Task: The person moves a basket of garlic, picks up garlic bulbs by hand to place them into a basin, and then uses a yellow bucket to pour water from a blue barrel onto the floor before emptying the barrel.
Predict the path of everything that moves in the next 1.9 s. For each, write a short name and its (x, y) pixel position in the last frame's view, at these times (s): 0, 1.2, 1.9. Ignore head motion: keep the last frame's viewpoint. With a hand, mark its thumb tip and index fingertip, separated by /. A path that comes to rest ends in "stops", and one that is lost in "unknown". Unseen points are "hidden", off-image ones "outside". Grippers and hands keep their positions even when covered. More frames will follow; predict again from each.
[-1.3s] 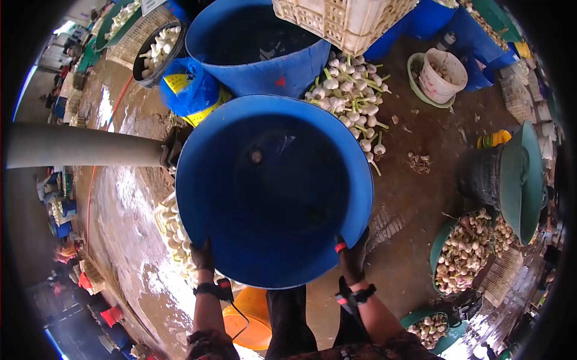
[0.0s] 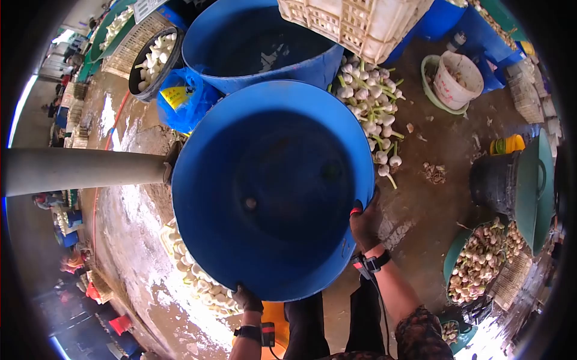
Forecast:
left hand: (237, 281)/(238, 279) (208, 318)/(206, 321) (224, 255)/(234, 246)
right hand: (357, 209)/(373, 189) outside outside

